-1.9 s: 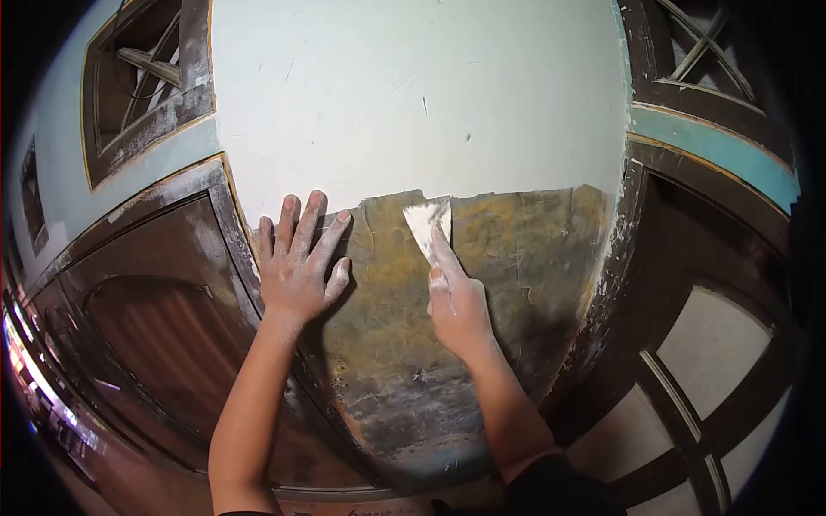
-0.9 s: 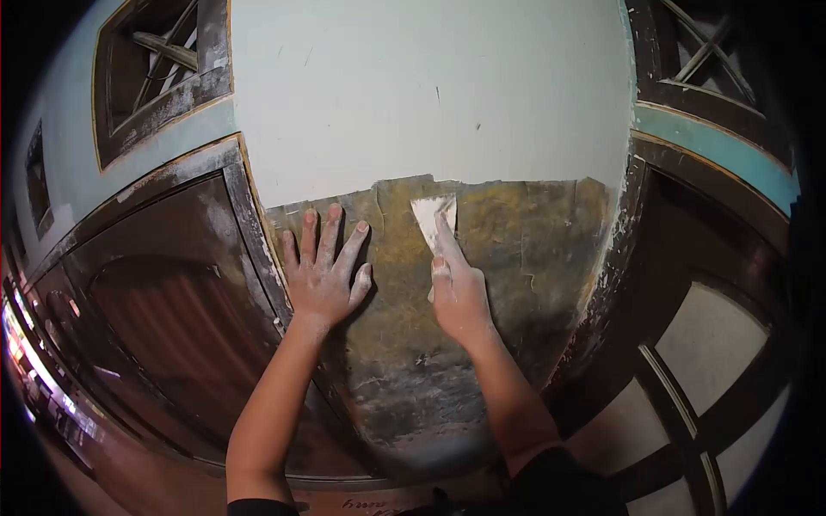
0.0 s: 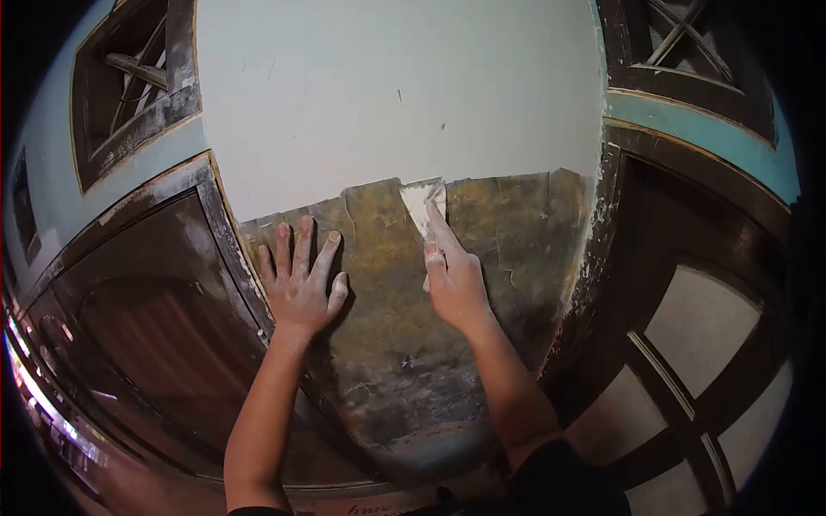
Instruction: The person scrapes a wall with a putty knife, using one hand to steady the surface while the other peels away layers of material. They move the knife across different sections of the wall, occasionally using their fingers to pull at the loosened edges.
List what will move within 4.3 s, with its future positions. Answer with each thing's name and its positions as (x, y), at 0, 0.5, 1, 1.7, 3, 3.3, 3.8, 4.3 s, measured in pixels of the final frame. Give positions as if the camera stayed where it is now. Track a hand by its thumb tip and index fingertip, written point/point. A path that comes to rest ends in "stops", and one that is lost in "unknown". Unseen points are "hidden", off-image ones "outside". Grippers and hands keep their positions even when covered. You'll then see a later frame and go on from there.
putty knife with yellow handle: (426, 213) (441, 212) (451, 220) (465, 205) (487, 199) (493, 198) (499, 206) (505, 194)
left hand: (335, 275)/(332, 235) (336, 275)/(332, 236) (351, 198)/(358, 142) unknown
right hand: (432, 251)/(430, 211) (447, 246)/(445, 207) (455, 254)/(455, 214) (470, 241)/(468, 201) (491, 233)/(488, 195) (496, 228)/(495, 190) (506, 238)/(502, 199) (512, 229)/(508, 193)

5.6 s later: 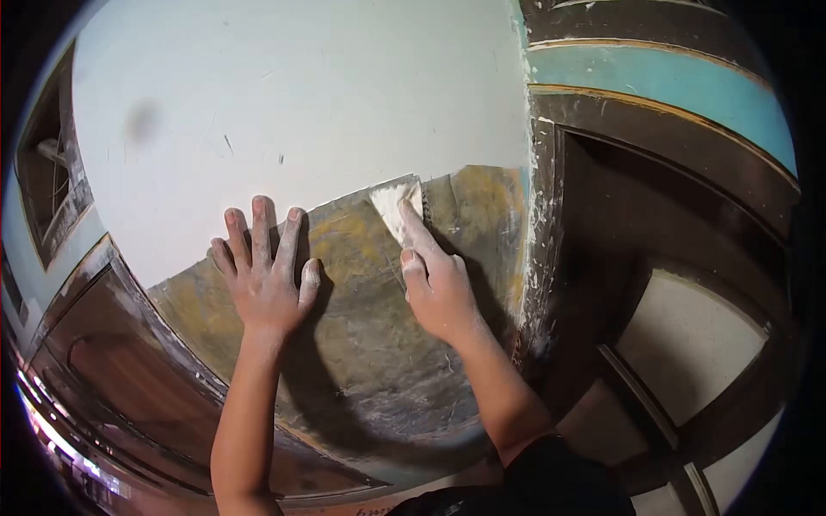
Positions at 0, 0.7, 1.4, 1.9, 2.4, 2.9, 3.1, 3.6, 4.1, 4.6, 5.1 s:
putty knife with yellow handle: (401, 215) (412, 216) (427, 221) (432, 203) (444, 215) (451, 198) (459, 199) (468, 208) (481, 195) (489, 193) (499, 199)
right hand: (408, 258)/(406, 206) (416, 261)/(419, 205) (430, 256)/(433, 199) (436, 245)/(438, 188) (449, 255)/(449, 202) (456, 238)/(456, 185) (465, 237)/(465, 184) (475, 249)/(471, 201) (486, 234)/(484, 187) (494, 234)/(488, 195) (502, 232)/(499, 190)

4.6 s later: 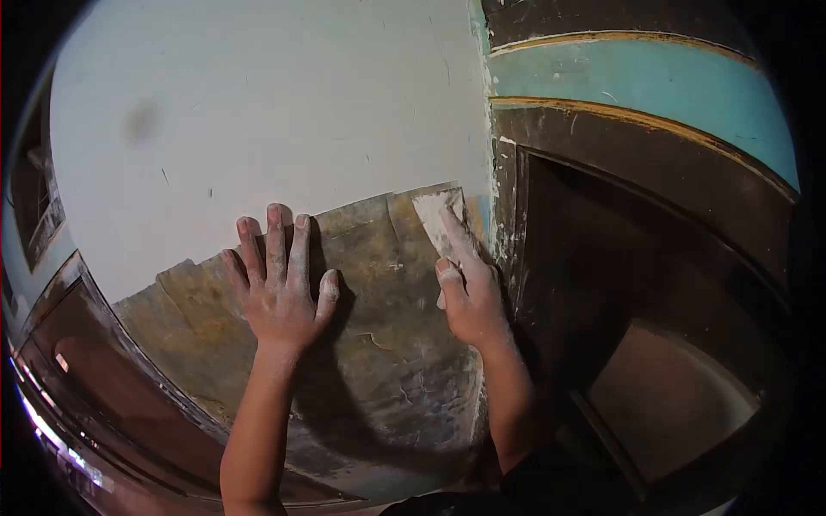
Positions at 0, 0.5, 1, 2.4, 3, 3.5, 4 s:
putty knife with yellow handle: (441, 224) (452, 232) (460, 220) (240, 310) (369, 245) (455, 229) (461, 230)
left hand: (326, 271)/(299, 217) (324, 271)/(296, 216) (324, 274)/(301, 218) (198, 290)/(176, 244) (205, 288)/(179, 240) (273, 275)/(257, 217) (279, 278)/(267, 224)
right hand: (442, 272)/(442, 227) (454, 270)/(454, 221) (457, 257)/(462, 207) (246, 346)/(240, 292) (357, 274)/(382, 211) (441, 250)/(465, 199) (455, 260)/(459, 210)

